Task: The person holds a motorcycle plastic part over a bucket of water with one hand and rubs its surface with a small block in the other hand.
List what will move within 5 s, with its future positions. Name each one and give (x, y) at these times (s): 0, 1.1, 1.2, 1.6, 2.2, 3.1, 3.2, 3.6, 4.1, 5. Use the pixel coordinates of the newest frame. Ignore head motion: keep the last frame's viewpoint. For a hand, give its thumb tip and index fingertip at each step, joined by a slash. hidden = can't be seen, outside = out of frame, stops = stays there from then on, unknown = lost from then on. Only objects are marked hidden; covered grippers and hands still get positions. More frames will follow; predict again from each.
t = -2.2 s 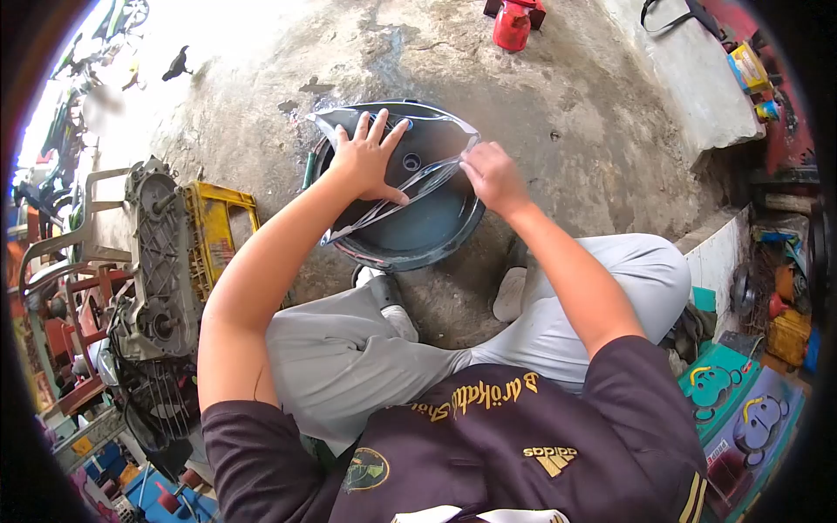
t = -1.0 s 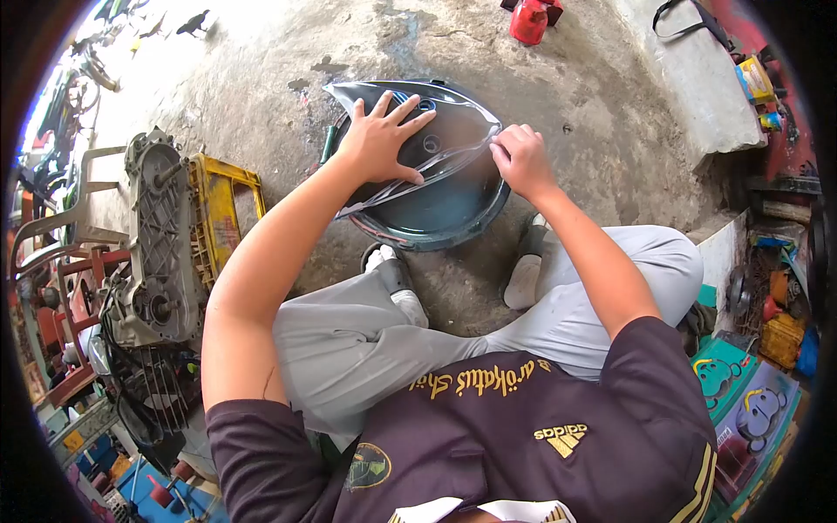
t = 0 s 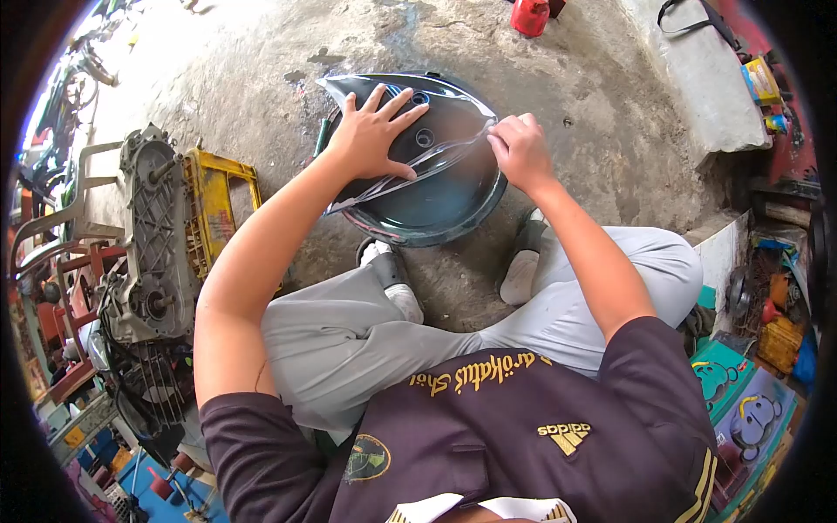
small sanding block: (490, 132) (493, 130) (484, 135) (475, 145) (490, 132) (461, 159) (483, 140) (481, 141) (486, 134) (466, 152)
right hand: (484, 142)/(488, 139) (485, 139)/(489, 137) (479, 143)/(484, 140) (474, 151)/(477, 150) (482, 144)/(486, 145) (456, 174)/(460, 170) (480, 143)/(484, 140) (478, 145)/(483, 141) (483, 138)/(487, 137) (464, 158)/(469, 154)

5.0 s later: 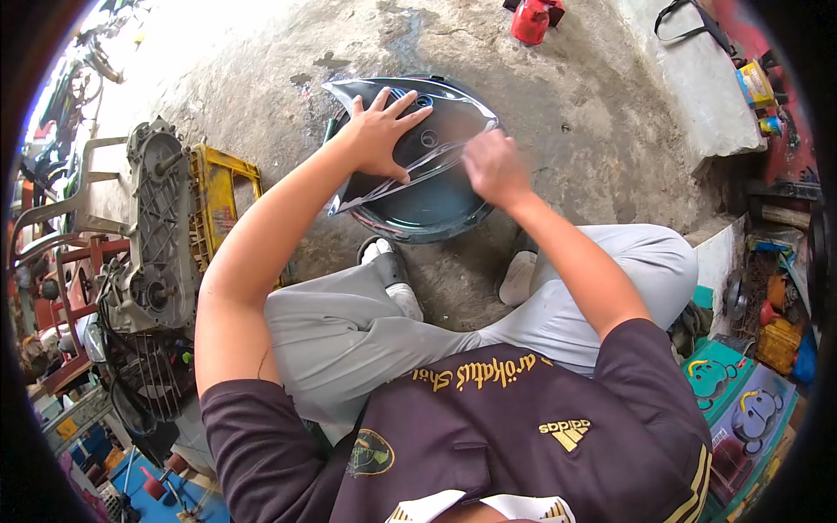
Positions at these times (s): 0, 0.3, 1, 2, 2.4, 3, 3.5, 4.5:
small sanding block: (468, 152) (489, 136) (476, 142) (459, 157) (470, 149) (466, 151) (467, 150) (483, 136)
right hand: (466, 157)/(471, 154) (485, 142)/(489, 139) (472, 149)/(476, 147) (456, 166)/(461, 164) (468, 154)/(471, 151) (463, 158)/(469, 156) (465, 151)/(469, 150) (480, 142)/(484, 140)

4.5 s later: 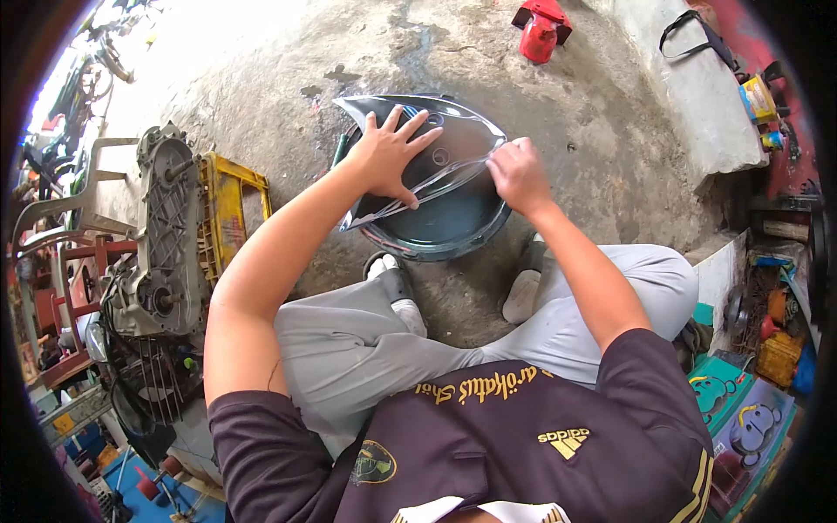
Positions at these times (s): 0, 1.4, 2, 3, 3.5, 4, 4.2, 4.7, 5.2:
small sanding block: (492, 157) (493, 159) (500, 150) (492, 160) (472, 172) (484, 164) (483, 164) (461, 180) (477, 165)
right hand: (488, 163)/(493, 161) (490, 163)/(495, 161) (491, 157)/(496, 158) (485, 169)/(489, 166) (470, 178)/(473, 177) (481, 168)/(484, 165) (479, 166)/(483, 165) (462, 183)/(465, 184) (470, 174)/(477, 173)

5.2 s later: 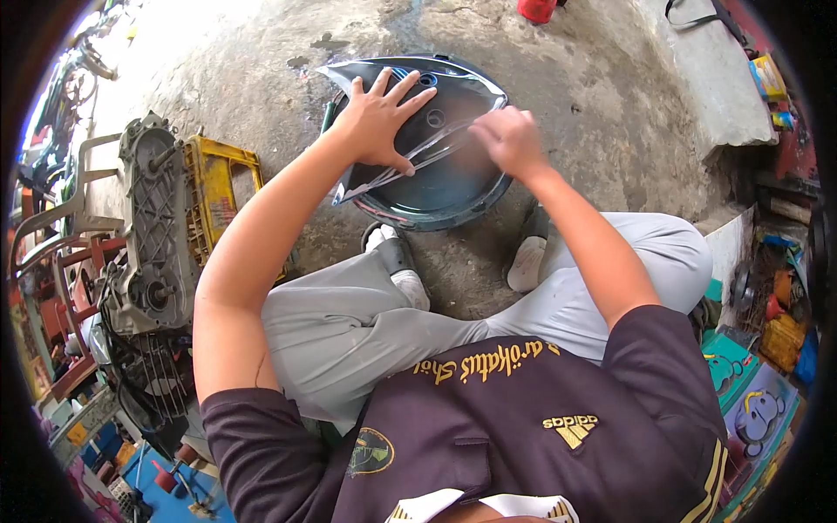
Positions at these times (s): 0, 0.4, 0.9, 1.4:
small sanding block: (476, 127) (491, 115) (481, 121) (471, 129)
right hand: (468, 137)/(476, 135) (479, 123)/(487, 118) (482, 127)/(481, 120) (472, 134)/(472, 128)

